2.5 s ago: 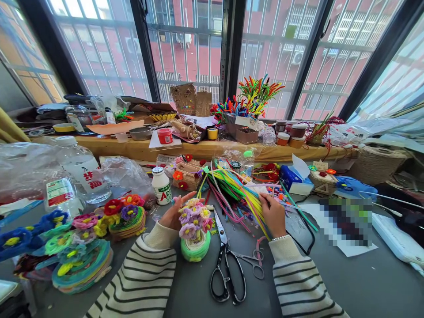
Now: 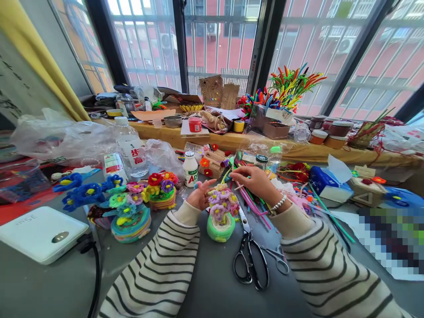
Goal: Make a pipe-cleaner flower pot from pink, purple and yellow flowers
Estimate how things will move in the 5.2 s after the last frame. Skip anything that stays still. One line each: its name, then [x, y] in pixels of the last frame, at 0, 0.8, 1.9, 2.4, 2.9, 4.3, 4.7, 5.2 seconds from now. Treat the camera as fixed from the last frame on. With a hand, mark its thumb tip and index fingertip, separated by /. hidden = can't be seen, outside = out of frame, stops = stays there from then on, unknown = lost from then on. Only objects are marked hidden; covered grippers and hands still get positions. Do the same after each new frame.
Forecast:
small silver forceps: [276, 257] [276, 257] [276, 257] [276, 257] [276, 257] [277, 257] [275, 253] [257, 225]
single pale pink pipe cleaner: [237, 188] [240, 222] [237, 217] hidden hidden hidden hidden hidden
left hand: [209, 181]/[216, 181] [223, 218]/[214, 195] [223, 220]/[214, 200] [223, 220]/[215, 200] [222, 227]/[225, 207] [221, 224]/[216, 199] [226, 227]/[227, 200] [226, 228]/[225, 200]
right hand: [232, 177]/[230, 180] [233, 233]/[231, 222] [233, 220]/[227, 219] [228, 218]/[225, 214] [238, 234]/[230, 228] [283, 251]/[281, 252] [297, 261]/[289, 259] [270, 226]/[267, 226]

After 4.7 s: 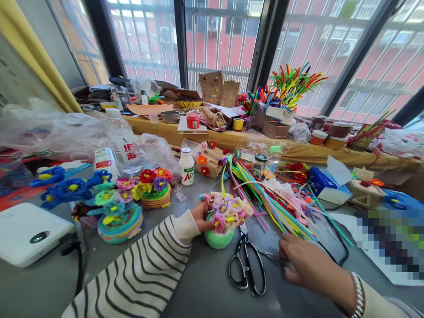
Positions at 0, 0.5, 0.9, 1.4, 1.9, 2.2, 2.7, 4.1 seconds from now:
small silver forceps: [272, 256] [253, 226] [238, 223] [233, 223] [231, 223] [230, 225] [226, 228] [252, 229]
right hand: [295, 265]/[287, 263] [268, 229]/[265, 229] [256, 222]/[253, 227] [258, 223]/[257, 228] [244, 225]/[248, 214] [247, 229]/[245, 212] [237, 233]/[241, 217] [273, 231]/[279, 243]

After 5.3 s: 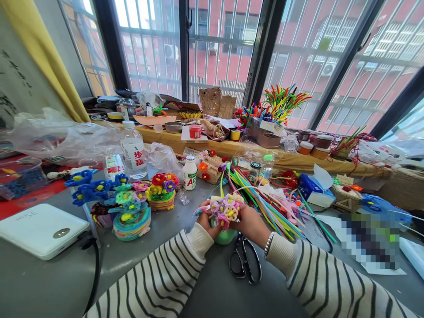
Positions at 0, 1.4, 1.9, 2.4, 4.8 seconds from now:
green pipe-cleaner pot with pink, purple and yellow flowers: [224, 217] [224, 217] [225, 217] [226, 217] [227, 231]
right hand: [227, 225]/[227, 215] [229, 220]/[229, 220] [226, 224]/[229, 218] [232, 222]/[231, 224] [229, 246]/[219, 240]

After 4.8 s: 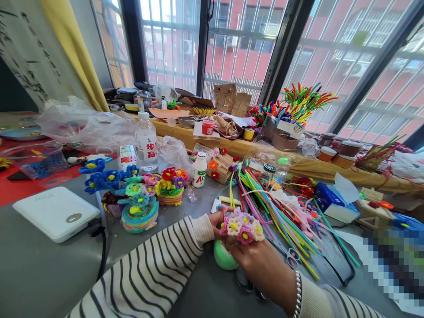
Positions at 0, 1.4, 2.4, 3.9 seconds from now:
left hand: [230, 242]/[239, 210] [229, 242]/[238, 211] [229, 243]/[237, 213] [228, 261]/[232, 212]
right hand: [237, 253]/[226, 244] [233, 248]/[233, 253] [230, 249]/[228, 252] [235, 242]/[239, 223]

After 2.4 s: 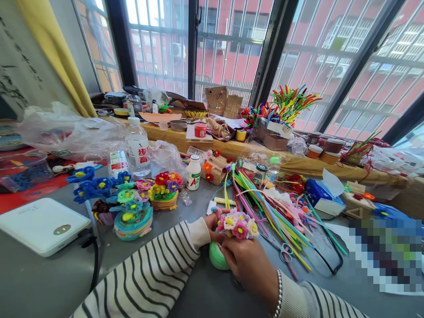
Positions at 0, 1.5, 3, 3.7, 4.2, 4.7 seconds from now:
green pipe-cleaner pot with pink, purple and yellow flowers: [231, 235] [234, 237] [235, 217] [236, 218] [234, 216] [233, 215]
left hand: [225, 244]/[232, 213] [224, 261]/[227, 213] [221, 218]/[214, 220] [224, 219]/[221, 220] [227, 223]/[222, 217] [223, 220]/[220, 213]
right hand: [226, 249]/[224, 253] [231, 241]/[234, 223] [233, 219]/[236, 207] [233, 219]/[236, 210] [235, 220]/[235, 215] [234, 220]/[234, 216]

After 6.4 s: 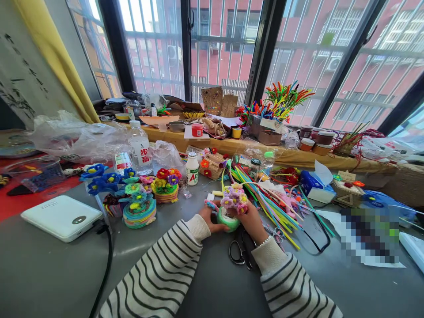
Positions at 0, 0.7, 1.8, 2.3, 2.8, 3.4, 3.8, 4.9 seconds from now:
green pipe-cleaner pot with pink, purple and yellow flowers: [231, 208] [223, 204] [224, 205] [223, 205] [223, 203] stops
left hand: [228, 229]/[224, 204] [222, 230]/[217, 204] [223, 228]/[220, 206] [223, 229]/[220, 205] [223, 226]/[219, 205] [221, 206]/[213, 201] unknown
right hand: [231, 209]/[231, 196] [223, 208]/[224, 199] [224, 209]/[223, 201] unknown

